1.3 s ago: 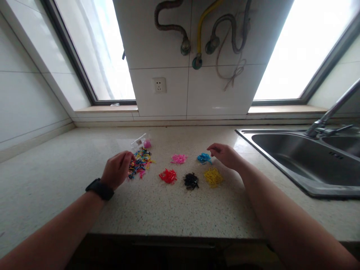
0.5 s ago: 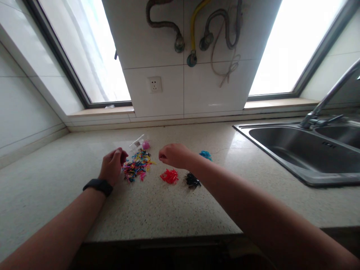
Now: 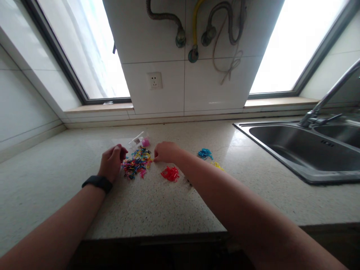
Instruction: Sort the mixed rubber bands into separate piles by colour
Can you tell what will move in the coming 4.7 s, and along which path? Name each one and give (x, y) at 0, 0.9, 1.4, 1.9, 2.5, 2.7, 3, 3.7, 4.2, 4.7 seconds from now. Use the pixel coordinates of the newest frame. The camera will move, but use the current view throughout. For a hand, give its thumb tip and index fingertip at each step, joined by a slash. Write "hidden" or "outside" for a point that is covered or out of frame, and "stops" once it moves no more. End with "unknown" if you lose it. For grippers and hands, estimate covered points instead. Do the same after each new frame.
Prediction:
yellow rubber band: (154, 161) (210, 146) (213, 143) (216, 148) (218, 149) (218, 149) (216, 146) (219, 168) hidden hidden
left hand: (121, 146)/(126, 153) (124, 148)/(128, 155) (154, 168)/(156, 178) (159, 176)/(159, 185) (159, 176)/(159, 185) (159, 176)/(158, 185) (160, 177)/(159, 185) (165, 185)/(161, 192) (170, 192)/(162, 196) (171, 192)/(162, 196)
right hand: (154, 162)/(156, 158) (209, 147)/(211, 146) (212, 148)/(214, 145) (214, 149)/(217, 145) (216, 153)/(221, 146) (216, 151)/(219, 146) (215, 152)/(217, 147) (218, 169)/(219, 165) (218, 172)/(222, 167) (207, 160)/(219, 160)

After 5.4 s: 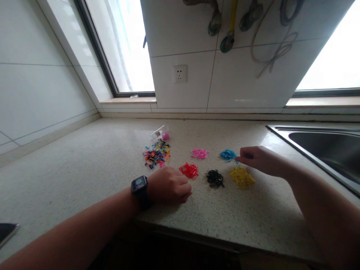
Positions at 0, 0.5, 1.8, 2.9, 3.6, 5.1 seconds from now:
left hand: (190, 191)/(181, 192) (189, 188)/(182, 189) (160, 154)/(162, 154) (160, 146)/(160, 146) (158, 142)/(157, 144) (178, 146)/(176, 152)

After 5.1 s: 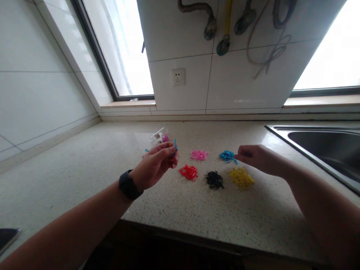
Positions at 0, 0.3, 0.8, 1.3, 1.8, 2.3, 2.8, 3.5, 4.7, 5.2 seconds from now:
blue rubber band: (175, 143) (189, 158) (216, 174) (265, 139) (251, 146) (249, 148) (249, 149) (243, 151) (229, 155) hidden
blue rubber band: hidden hidden hidden (237, 143) (224, 149) (225, 149) (224, 152) (223, 148) stops
left hand: (176, 148)/(174, 154) (189, 161)/(188, 167) (219, 180)/(215, 185) (238, 145)/(238, 143) (223, 151)/(218, 149) (221, 149)/(220, 143) (222, 149)/(220, 146) (220, 147)/(217, 148) stops
right hand: (232, 158)/(243, 162) (230, 157)/(239, 160) (218, 177)/(212, 172) (270, 138)/(268, 136) (253, 148)/(256, 145) (253, 150)/(255, 147) (251, 149)/(252, 148) (247, 149)/(244, 151) (230, 152)/(232, 155) (232, 150)/(234, 154)

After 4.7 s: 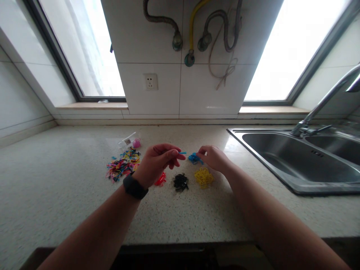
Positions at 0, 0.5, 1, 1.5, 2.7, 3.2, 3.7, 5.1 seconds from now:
left hand: (178, 151)/(180, 152) (178, 149)/(180, 152) (176, 147)/(179, 152) (177, 148)/(179, 154) (194, 150)/(188, 154) (167, 145)/(164, 152) (110, 136)/(123, 147) (107, 135)/(127, 149)
right hand: (197, 154)/(199, 156) (199, 151)/(200, 155) (200, 152)/(199, 155) (200, 152)/(199, 155) (202, 150)/(201, 153) (203, 150)/(202, 152) (202, 150)/(202, 153) (156, 165)/(155, 162)

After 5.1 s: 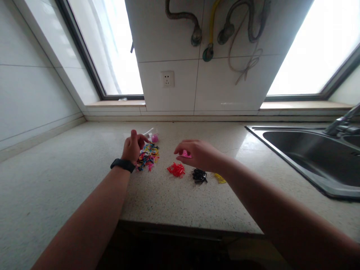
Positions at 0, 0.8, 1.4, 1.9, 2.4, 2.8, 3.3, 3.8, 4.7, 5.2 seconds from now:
pink rubber band: hidden hidden (162, 158) (200, 146) (209, 141) (209, 143) (210, 141) (207, 143) (194, 155) hidden
left hand: (133, 130)/(149, 143) (137, 129)/(150, 142) (138, 129)/(151, 143) (140, 130)/(151, 143) (139, 130)/(150, 143) (140, 130)/(150, 144) (140, 130)/(150, 144) (140, 130)/(150, 144) (143, 130)/(151, 144) (145, 132)/(153, 145)
right hand: (178, 158)/(176, 155) (153, 161)/(154, 162) (165, 158)/(163, 158) (201, 148)/(198, 148) (210, 143)/(208, 145) (211, 143)/(209, 146) (213, 144)/(210, 143) (209, 146)/(208, 146) (196, 154)/(197, 155) (206, 149)/(206, 152)

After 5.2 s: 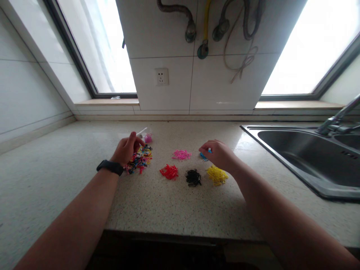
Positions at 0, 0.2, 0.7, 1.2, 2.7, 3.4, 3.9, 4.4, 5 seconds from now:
pink rubber band: hidden hidden hidden hidden hidden (176, 149) (177, 142) (175, 140) (180, 144)
left hand: (135, 132)/(144, 146) (138, 134)/(145, 147) (149, 155)/(149, 155) (147, 160)/(151, 159) (149, 154)/(149, 154) (175, 150)/(174, 152) (172, 144)/(172, 147) (170, 143)/(170, 145) (174, 147)/(175, 148)

